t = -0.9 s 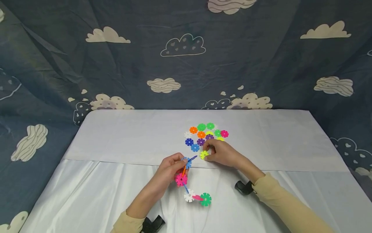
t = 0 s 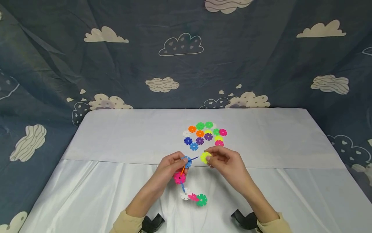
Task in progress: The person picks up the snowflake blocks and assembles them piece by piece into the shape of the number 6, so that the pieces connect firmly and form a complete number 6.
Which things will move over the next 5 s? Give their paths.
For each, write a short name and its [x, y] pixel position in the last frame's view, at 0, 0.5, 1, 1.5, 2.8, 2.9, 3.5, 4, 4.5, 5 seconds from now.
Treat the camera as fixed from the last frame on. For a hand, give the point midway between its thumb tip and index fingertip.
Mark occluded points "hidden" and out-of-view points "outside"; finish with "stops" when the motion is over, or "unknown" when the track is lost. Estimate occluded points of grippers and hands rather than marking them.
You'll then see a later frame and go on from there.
multicolored snowflake block chain: [181, 180] [181, 181] [183, 183] [185, 184] [183, 188] [182, 188] [183, 187] [186, 189] [188, 190] [188, 192]
dark blue snowflake block: [194, 158] [195, 162] [193, 163] [192, 165] [181, 167] [181, 168] [182, 167] [184, 168] [185, 169] [185, 171]
yellow snowflake block: [206, 157] [202, 159] [200, 157] [197, 159] [185, 161] [185, 161] [185, 159] [187, 160] [189, 161] [190, 164]
pink snowflake block: [219, 144] [219, 144] [219, 144] [219, 144] [219, 144] [219, 144] [220, 149] [210, 155] [199, 158] [196, 161]
right hand: [211, 155] [207, 157] [205, 155] [206, 158] [226, 142] [225, 142] [223, 148] [215, 155] [206, 159] [202, 161]

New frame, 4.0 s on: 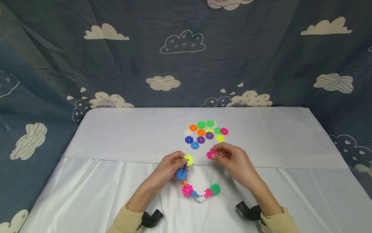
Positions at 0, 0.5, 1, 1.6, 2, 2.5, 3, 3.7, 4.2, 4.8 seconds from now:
dark blue snowflake block: [185, 167] [186, 168] [186, 171] [187, 173] [185, 172] [185, 172] [185, 172] [185, 172] stops
pink snowflake block: [212, 155] [200, 158] [197, 160] [197, 161] [194, 159] [194, 159] [194, 159] [194, 160] stops
light blue snowflake block: [195, 146] [195, 146] [195, 146] [195, 146] [195, 146] [195, 145] [197, 147] [202, 150] [207, 157] [203, 160]
right hand: [217, 155] [207, 159] [203, 161] [205, 158] [207, 146] [200, 143] [201, 147] [207, 153] [211, 155] [206, 158]

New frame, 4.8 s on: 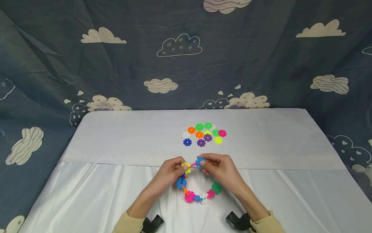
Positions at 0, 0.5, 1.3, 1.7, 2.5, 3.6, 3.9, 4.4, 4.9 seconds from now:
multicolored snowflake block chain: [186, 192] [186, 194] [193, 195] [191, 197] [189, 197] [189, 198] [190, 199] [193, 201] [197, 201]
dark blue snowflake block: [183, 177] [184, 179] [186, 183] [182, 186] [180, 186] [181, 187] [181, 187] [184, 189] [186, 191]
yellow snowflake block: [187, 168] [189, 171] [186, 175] [181, 178] [178, 178] [179, 179] [179, 178] [181, 181] [183, 183]
pink snowflake block: [192, 165] [195, 169] [191, 168] [186, 172] [183, 171] [183, 172] [184, 171] [184, 174] [186, 175]
light blue snowflake block: [201, 162] [201, 165] [196, 163] [189, 165] [187, 164] [187, 164] [187, 164] [188, 166] [190, 168]
purple snowflake block: [201, 142] [201, 142] [201, 142] [201, 142] [201, 144] [203, 161] [197, 162] [195, 164] [195, 164]
right hand: [204, 160] [205, 164] [202, 161] [207, 157] [206, 142] [208, 159] [204, 160] [202, 165] [200, 163]

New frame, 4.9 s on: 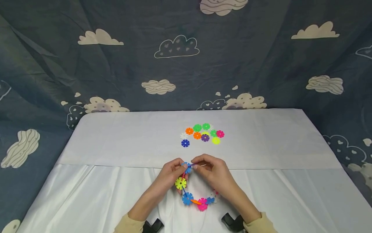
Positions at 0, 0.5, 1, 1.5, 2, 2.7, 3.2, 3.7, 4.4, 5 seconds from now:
dark blue snowflake block: [184, 192] [184, 191] [183, 192] [182, 192] [182, 192] [183, 192] [182, 193] [181, 193] [182, 199] [182, 200]
yellow snowflake block: [181, 184] [180, 183] [179, 185] [179, 184] [179, 184] [180, 185] [179, 185] [179, 186] [178, 192] [176, 193]
pink snowflake block: [184, 176] [184, 176] [183, 177] [182, 177] [182, 177] [183, 177] [183, 178] [182, 178] [178, 184] [177, 186]
light blue snowflake block: [188, 168] [187, 168] [187, 170] [186, 170] [186, 169] [187, 170] [187, 170] [188, 171] [183, 177] [179, 178]
purple snowflake block: [192, 165] [194, 166] [193, 166] [193, 167] [193, 167] [194, 166] [194, 167] [194, 168] [188, 172] [184, 173]
yellow snowflake block: [216, 140] [216, 140] [214, 141] [215, 146] [214, 152] [203, 163] [202, 164] [201, 166] [193, 166] [189, 167]
right hand: [198, 164] [218, 141] [219, 142] [218, 147] [218, 150] [208, 161] [207, 162] [205, 165] [200, 161] [209, 140]

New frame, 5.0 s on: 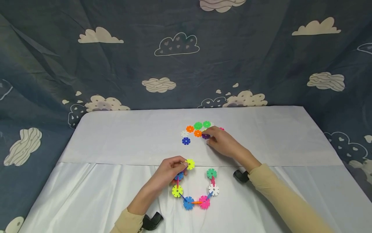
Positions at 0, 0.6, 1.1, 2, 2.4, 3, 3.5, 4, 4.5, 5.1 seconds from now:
purple snowflake block: [206, 136] [214, 139] [213, 148] [196, 165] [195, 165] stops
yellow snowflake block: [208, 133] [208, 133] [208, 133] [208, 133] [208, 133] [208, 133] [213, 140] [217, 149] [221, 153] [220, 151]
right hand: [210, 137] [215, 142] [218, 148] [204, 166] [201, 167] [216, 139] [215, 141] [219, 146] [223, 147] [218, 146]

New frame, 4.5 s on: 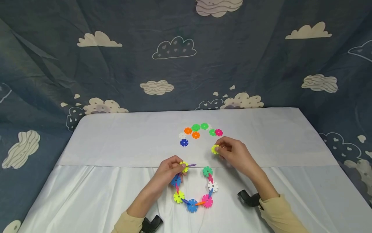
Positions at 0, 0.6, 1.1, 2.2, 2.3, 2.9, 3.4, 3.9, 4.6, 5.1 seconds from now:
dark blue snowflake block: [185, 201] [185, 201] [186, 201] [186, 203] [189, 203] [192, 206] [191, 207] [193, 208] stops
yellow snowflake block: [179, 197] [179, 196] [179, 197] [179, 198] [181, 199] [184, 204] [183, 206] [184, 208] stops
pink snowflake block: [177, 189] [177, 188] [177, 189] [177, 190] [179, 191] [180, 196] [179, 199] [180, 201] stops
light blue snowflake block: [176, 181] [176, 179] [176, 180] [176, 181] [177, 182] [177, 188] [174, 191] [175, 193] stops
yellow snowflake block: [184, 167] [184, 166] [185, 167] [184, 168] [185, 169] [182, 174] [178, 177] stops
yellow snowflake block: [215, 150] [212, 149] [200, 162] [197, 164] [198, 165] [192, 163] [189, 166] stops
pink snowflake block: [219, 133] [219, 133] [219, 133] [219, 133] [219, 133] [219, 133] [219, 133] [219, 132] [212, 151] [196, 165]
right hand: [220, 148] [216, 147] [205, 160] [202, 163] [201, 163] [200, 160] [220, 140] [221, 133] [217, 150] [203, 166]

